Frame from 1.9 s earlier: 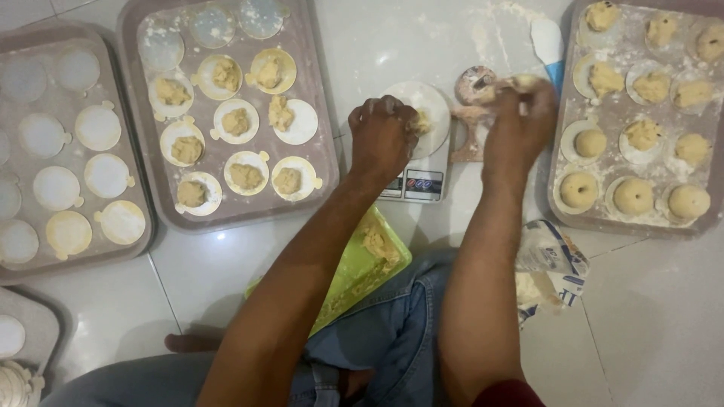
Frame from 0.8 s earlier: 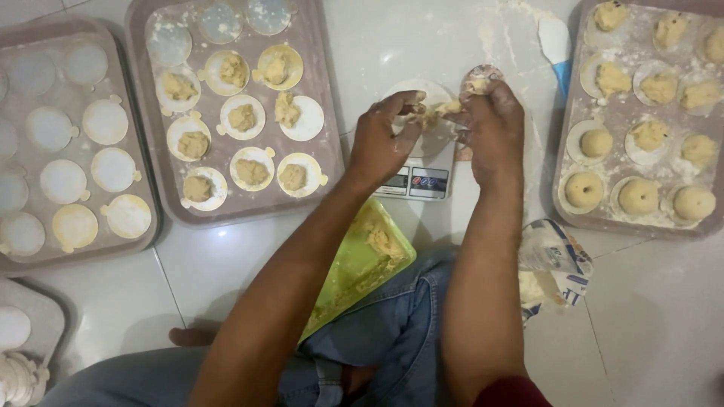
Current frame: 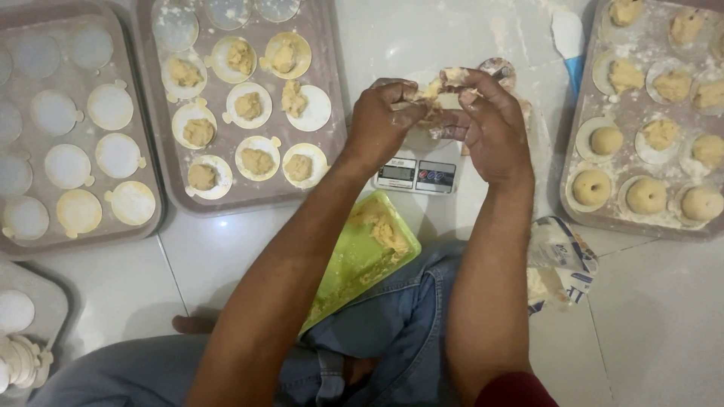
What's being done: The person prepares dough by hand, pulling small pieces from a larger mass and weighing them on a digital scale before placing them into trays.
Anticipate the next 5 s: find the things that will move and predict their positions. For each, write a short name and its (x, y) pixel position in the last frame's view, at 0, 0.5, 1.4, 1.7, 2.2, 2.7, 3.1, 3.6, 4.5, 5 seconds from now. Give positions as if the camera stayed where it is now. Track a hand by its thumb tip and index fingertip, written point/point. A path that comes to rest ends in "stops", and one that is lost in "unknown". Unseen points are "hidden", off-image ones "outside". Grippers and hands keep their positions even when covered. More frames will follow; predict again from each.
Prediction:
small yellow dough portion: (430, 95) (432, 92) (433, 108) (433, 114) (433, 114) (436, 110) (441, 109) (432, 113) stops
left hand: (424, 106)/(424, 95) (439, 104)/(430, 78) (433, 99)/(433, 93) (430, 100)/(434, 108) (403, 97)/(407, 96) (426, 111)/(428, 106) (435, 113)/(439, 105) (404, 104)/(402, 103) (424, 161)/(426, 153) (429, 155)/(432, 143)
right hand: (466, 96)/(456, 79) (456, 117)/(441, 81) (440, 108)/(453, 74) (448, 109)/(455, 78) (479, 108)/(498, 75) (469, 113)/(472, 84) (450, 118)/(457, 84) (471, 113)/(475, 93) (468, 101)/(476, 85) (473, 97)/(481, 77)

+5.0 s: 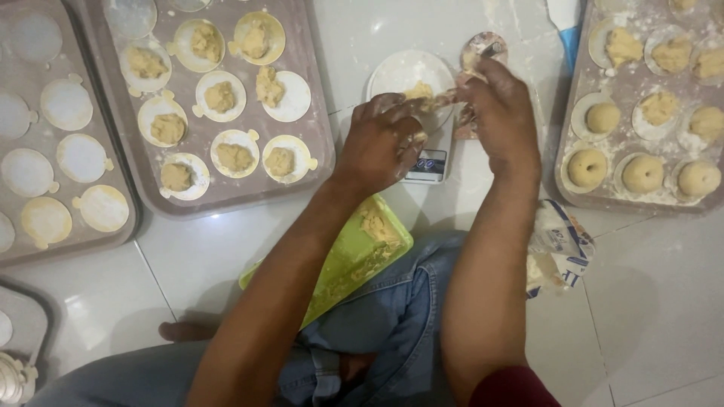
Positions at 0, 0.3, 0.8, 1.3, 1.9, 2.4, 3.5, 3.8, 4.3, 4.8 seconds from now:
left hand: (418, 144)/(421, 130) (417, 127)/(427, 109) (419, 113)/(419, 112) (421, 113)/(423, 113) (394, 95)/(393, 99) (287, 126)/(294, 128) (401, 97)/(402, 93) (382, 95)/(382, 89) (419, 159)/(421, 150) (408, 159)/(410, 148)
right hand: (464, 80)/(471, 57) (467, 73)/(457, 56) (457, 76)/(459, 59) (482, 61)/(473, 45) (478, 79)/(486, 39) (464, 87)/(482, 38) (416, 105)/(430, 36) (456, 97)/(473, 48) (464, 92)/(477, 61) (470, 86)/(489, 54)

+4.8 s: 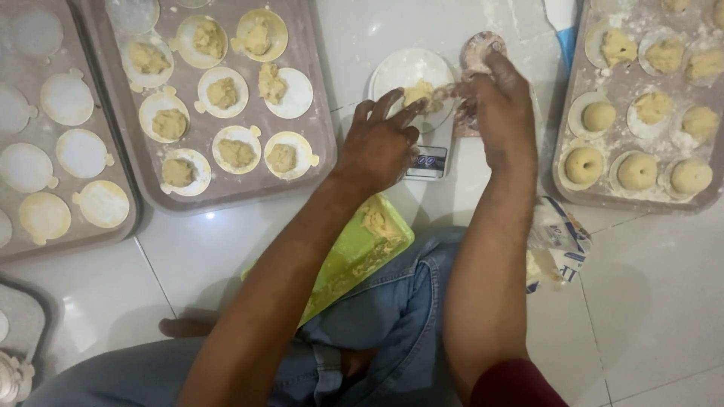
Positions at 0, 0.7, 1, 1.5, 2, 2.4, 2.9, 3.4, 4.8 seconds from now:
small yellow dough portion: (420, 94) (420, 94) (420, 94) (420, 94) (420, 94) (420, 94) (420, 94) (418, 96) outside
left hand: (409, 156)/(411, 145) (428, 140)/(421, 133) (429, 139)/(428, 127) (404, 122)/(404, 123) (399, 128)/(398, 131) (328, 160)/(330, 161) (204, 200)/(215, 204) (238, 218)/(243, 205) (238, 184)/(244, 167)
right hand: (470, 83)/(488, 53) (481, 71)/(474, 46) (451, 77)/(468, 59) (473, 78)/(489, 49) (505, 67)/(500, 44) (491, 75)/(519, 37) (426, 105)/(468, 42) (410, 115)/(442, 44) outside

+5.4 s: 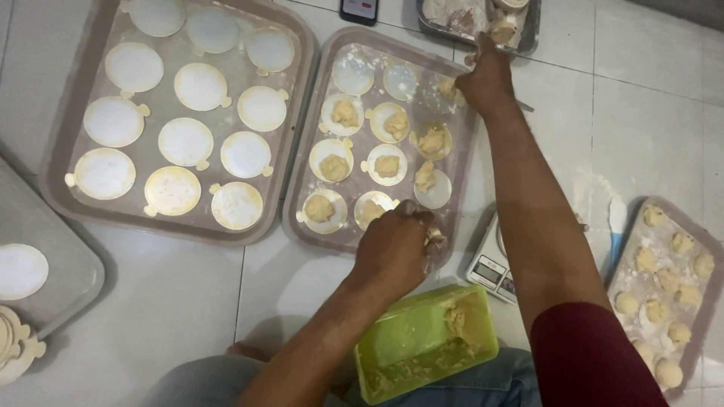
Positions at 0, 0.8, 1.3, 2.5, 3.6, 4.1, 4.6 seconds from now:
small yellow dough portion: (448, 88) (443, 92) (446, 90) (458, 125) hidden hidden hidden
sticky yellow dough mass: (466, 321) (466, 321) (466, 321) (456, 305) (477, 306) (466, 304) (465, 301)
left hand: (432, 242)/(435, 229) (439, 245)/(431, 239) (440, 249)/(433, 239) (447, 302)/(448, 284) (451, 312)/(448, 298) (453, 313)/(448, 301) (447, 308)/(448, 298)
right hand: (461, 81)/(481, 33) (448, 86)/(471, 45) (466, 67)/(482, 43) (462, 338)/(461, 331) (475, 340)/(498, 294) (463, 349)/(462, 324) (463, 342)/(459, 326)

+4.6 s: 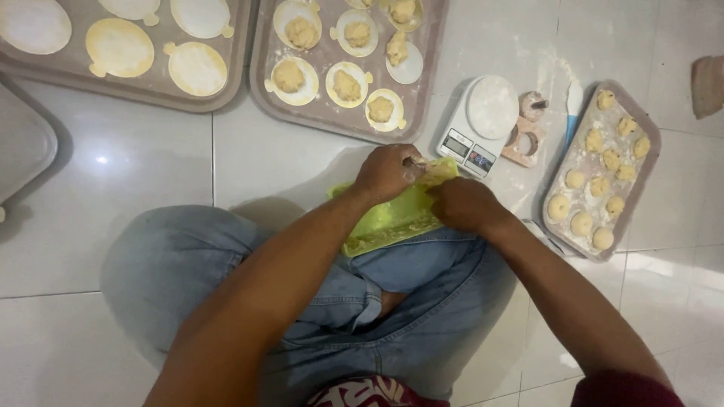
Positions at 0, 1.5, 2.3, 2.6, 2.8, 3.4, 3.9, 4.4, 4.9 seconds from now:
sticky yellow dough mass: (437, 175) (476, 169) (482, 172) (472, 168) (467, 165) (474, 158) (468, 165) (463, 175) (453, 176)
left hand: (420, 168)/(421, 163) (438, 200)/(443, 170) (451, 168)/(444, 155) (465, 184)/(454, 167) (459, 187)/(450, 162) (457, 167)/(450, 149) (446, 182)/(449, 164) (448, 192)/(458, 163) (442, 191)/(447, 173)
right hand: (435, 206)/(431, 197) (490, 174)/(482, 163) (497, 203)/(504, 172) (479, 202)/(485, 167) (471, 208)/(475, 162) (485, 198)/(494, 148) (495, 192)/(510, 149) (485, 197)/(528, 144) (475, 197)/(484, 127)

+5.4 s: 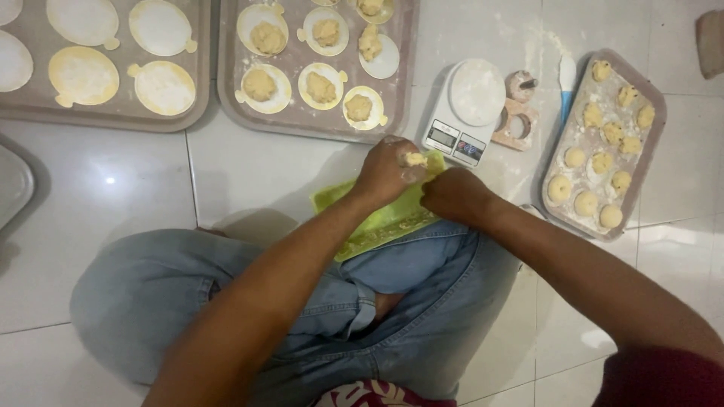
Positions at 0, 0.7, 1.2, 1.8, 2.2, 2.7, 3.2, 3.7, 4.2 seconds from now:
right hand: (442, 197)/(440, 206) (437, 181)/(441, 183) (426, 185)/(428, 184) (439, 171)/(437, 165) (433, 179)/(439, 179) (442, 156)/(444, 160) (435, 179)/(440, 178) (440, 165)/(437, 158) (457, 159)/(453, 150)

